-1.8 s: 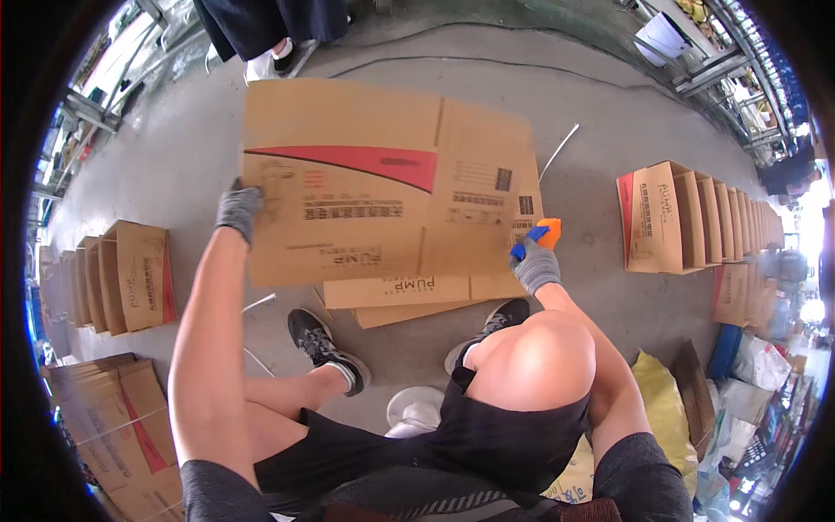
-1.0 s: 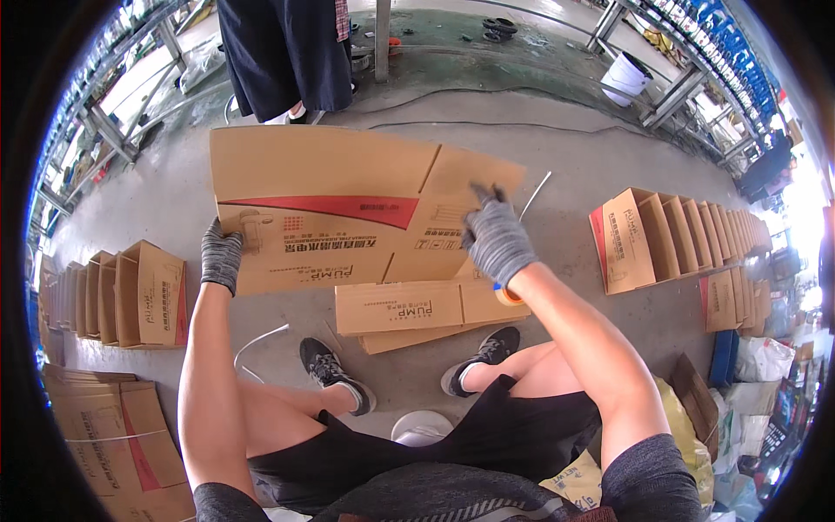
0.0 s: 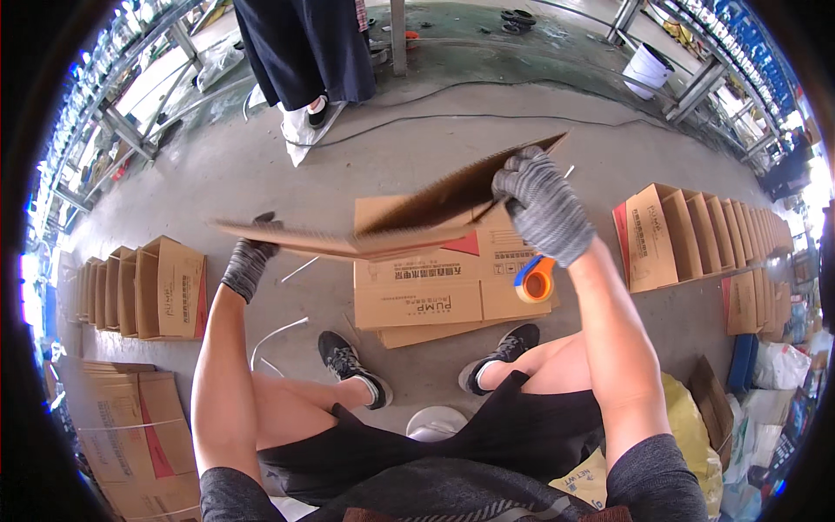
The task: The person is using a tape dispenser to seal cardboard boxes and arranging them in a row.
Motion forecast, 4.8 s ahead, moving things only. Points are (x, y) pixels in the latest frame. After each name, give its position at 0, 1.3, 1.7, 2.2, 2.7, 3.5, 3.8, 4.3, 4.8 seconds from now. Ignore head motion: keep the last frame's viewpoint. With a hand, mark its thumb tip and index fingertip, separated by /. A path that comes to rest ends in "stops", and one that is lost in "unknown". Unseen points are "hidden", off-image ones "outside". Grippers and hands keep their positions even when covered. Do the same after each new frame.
orange and blue tape dispenser: (534, 279) (534, 279) (534, 279) (534, 279) (534, 279) (534, 279) (534, 279) (534, 279) (569, 267)
brown cardboard box with red stripe: (391, 219) (416, 210) (424, 197) (437, 208) (460, 214) (459, 225) (455, 237) stops
left hand: (277, 235)/(275, 217) (317, 253)/(317, 248) (322, 253)/(322, 243) (353, 247)/(342, 192) (380, 264)/(371, 196) (387, 236)/(367, 199) (389, 238)/(367, 196) (375, 230)/(374, 204) (382, 229)/(383, 205)
right hand: (517, 195)/(501, 182) (526, 187)/(526, 167) (519, 203)/(507, 195) (494, 249)/(481, 226) (515, 212)/(513, 198) (560, 162)/(556, 165) (526, 216)/(527, 197) (512, 227)/(524, 196) (550, 281)/(551, 274)

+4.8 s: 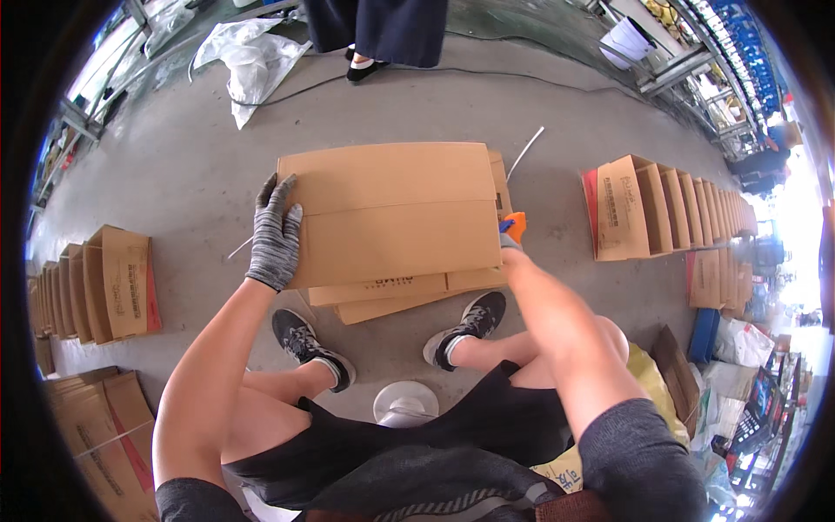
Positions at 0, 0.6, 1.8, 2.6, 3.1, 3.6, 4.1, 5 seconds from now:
orange and blue tape dispenser: (514, 228) (500, 135) (445, 191) (369, 200) (396, 193) (583, 189) (501, 199) (497, 235)
brown cardboard box with red stripe: (389, 213) (386, 210) (376, 213) (368, 217) (382, 216) (387, 213) (391, 215) (370, 213)
left hand: (296, 207)/(294, 177) (291, 210)/(291, 180) (381, 192)/(396, 190) (267, 223)/(270, 226) (292, 191)/(300, 179) (295, 199)/(290, 179) (311, 212)/(294, 181) (331, 209)/(296, 173)
right hand: (489, 239)/(488, 230) (534, 121)/(527, 108) (461, 182)/(461, 182) (388, 199)/(419, 183) (406, 195)/(435, 185) (588, 190)/(603, 181) (507, 206)/(519, 197) (346, 160)/(357, 131)

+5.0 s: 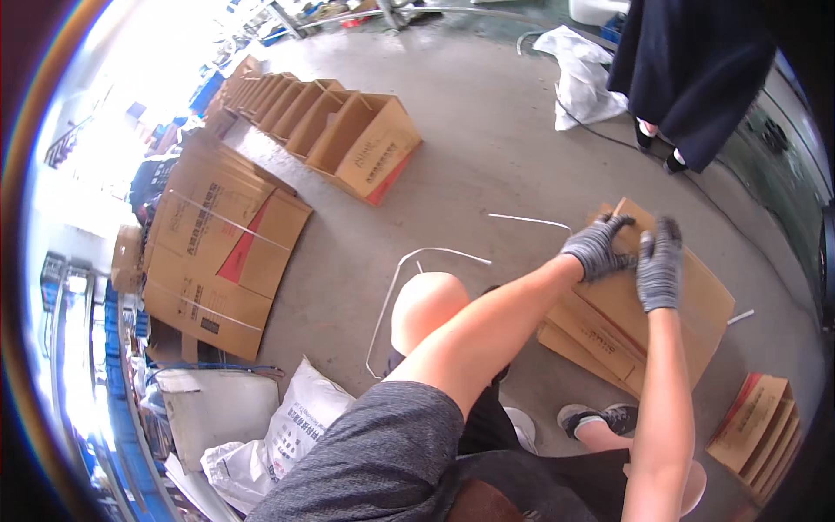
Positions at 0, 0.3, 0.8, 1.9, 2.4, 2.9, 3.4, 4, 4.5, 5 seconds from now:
orange and blue tape dispenser: (686, 366) (679, 373) (679, 373) (679, 373) (679, 373) (679, 373) (679, 373) (670, 355) (671, 356) (678, 377)
brown cardboard box with red stripe: (659, 287) (654, 285) (714, 291) (762, 397) (750, 404) (752, 403) stops
brown cardboard box with red stripe: (598, 337) (598, 337) (598, 337) (598, 337) (598, 337) (598, 337) (598, 337) (626, 309) (632, 303) (636, 215)
row of nested cardboard boxes: (757, 433) (757, 433) (757, 433) (757, 433) (757, 433) hidden (789, 427) hidden hidden hidden
left hand: (628, 260)/(619, 212) (627, 245)/(608, 204) (620, 182)/(618, 196) (602, 283)/(607, 263) (563, 262)/(574, 246) (576, 267)/(578, 254) (557, 267)/(559, 255) (553, 258)/(551, 254) (568, 256)/(566, 247) (525, 148)/(534, 134)
right hand: (659, 236)/(674, 221) (708, 287)/(724, 271) (770, 326)/(761, 303) (726, 398)/(737, 386) (725, 416)/(731, 406) (726, 372)/(731, 367) (730, 390)/(738, 386) (646, 374)/(650, 363) (648, 373)/(652, 362) (674, 363)/(680, 362)

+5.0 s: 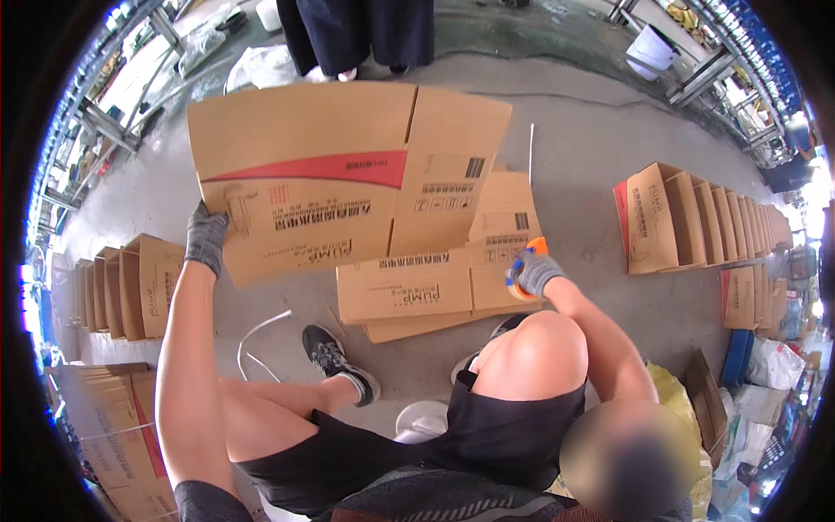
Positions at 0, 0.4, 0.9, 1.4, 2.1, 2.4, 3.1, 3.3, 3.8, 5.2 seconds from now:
orange and blue tape dispenser: (526, 270) (524, 284) (524, 284) (524, 284) (524, 284) (524, 284) (524, 284) (519, 259) (420, 201) (428, 242)
brown cardboard box with red stripe: (350, 180) (358, 187) (363, 193) (402, 209) (409, 236) (407, 238) (395, 246) (396, 247) (409, 241) (400, 248)
left hand: (224, 211)/(225, 192) (224, 223)/(227, 204) (231, 233)/(231, 218) (300, 268)/(284, 201) (329, 242)/(300, 206) (314, 230)/(297, 206) (303, 239)/(299, 212) (328, 229)/(324, 202) (309, 235)/(308, 212) (391, 222)/(403, 217)
right hand: (515, 260)/(521, 253) (490, 164)/(496, 115) (512, 186)/(502, 170) (457, 228)/(449, 196) (491, 194)/(492, 176) (482, 208)/(479, 181) (506, 236)/(513, 231) (540, 253)/(538, 257) (513, 162)/(505, 150) (471, 223)/(476, 225)

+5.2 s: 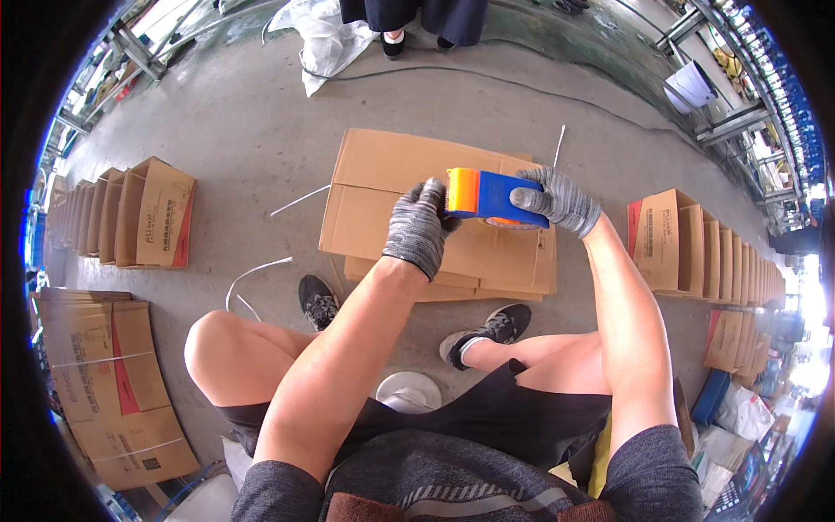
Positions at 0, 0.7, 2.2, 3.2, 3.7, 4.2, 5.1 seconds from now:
orange and blue tape dispenser: (496, 197) (500, 195) (464, 192) (520, 231) (535, 241) stops
brown cardboard box with red stripe: (434, 209) (434, 209) (441, 208) (437, 207) (433, 207) (438, 205) (705, 219)
left hand: (431, 181)/(443, 180) (481, 197)/(475, 188) (362, 161)/(371, 151) (371, 188)/(359, 152) (374, 192)/(359, 155) (364, 172)/(344, 143) (562, 185)/(545, 165)
right hand: (515, 198)/(513, 203) (516, 190)/(512, 199) (479, 197)/(506, 206) (525, 230)/(529, 232) (551, 195)/(554, 198) (497, 173)/(517, 147) (676, 318)/(702, 306)

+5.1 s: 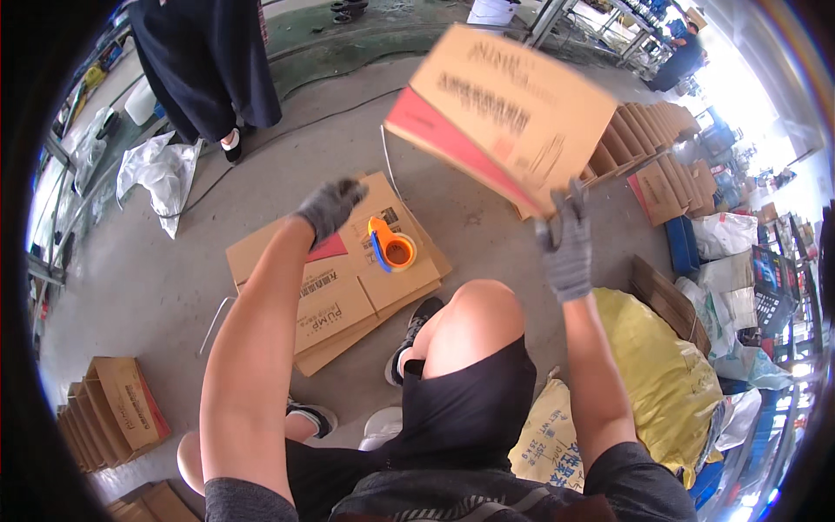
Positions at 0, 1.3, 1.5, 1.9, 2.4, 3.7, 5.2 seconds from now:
orange and blue tape dispenser: (390, 245) (390, 245) (390, 245) (399, 239) (403, 249) (386, 273) (386, 273)
brown cardboard box with red stripe: (502, 117) (480, 180) (469, 182) stops
brown cardboard box with red stripe: (333, 268) (333, 268) (333, 268) (322, 271) (213, 261) (250, 252) (283, 268)
left hand: (359, 191)/(345, 183) (237, 324)/(235, 320) (243, 324)/(240, 318) (253, 310)/(250, 306) (159, 282)/(153, 267) (214, 340)/(203, 315) (210, 292)/(198, 273)
right hand: (543, 222)/(561, 192) (520, 204)/(526, 201) (464, 193)/(458, 174) (394, 264)/(399, 256) (410, 247)/(411, 237) (332, 240)/(317, 245) (325, 226)/(329, 196)

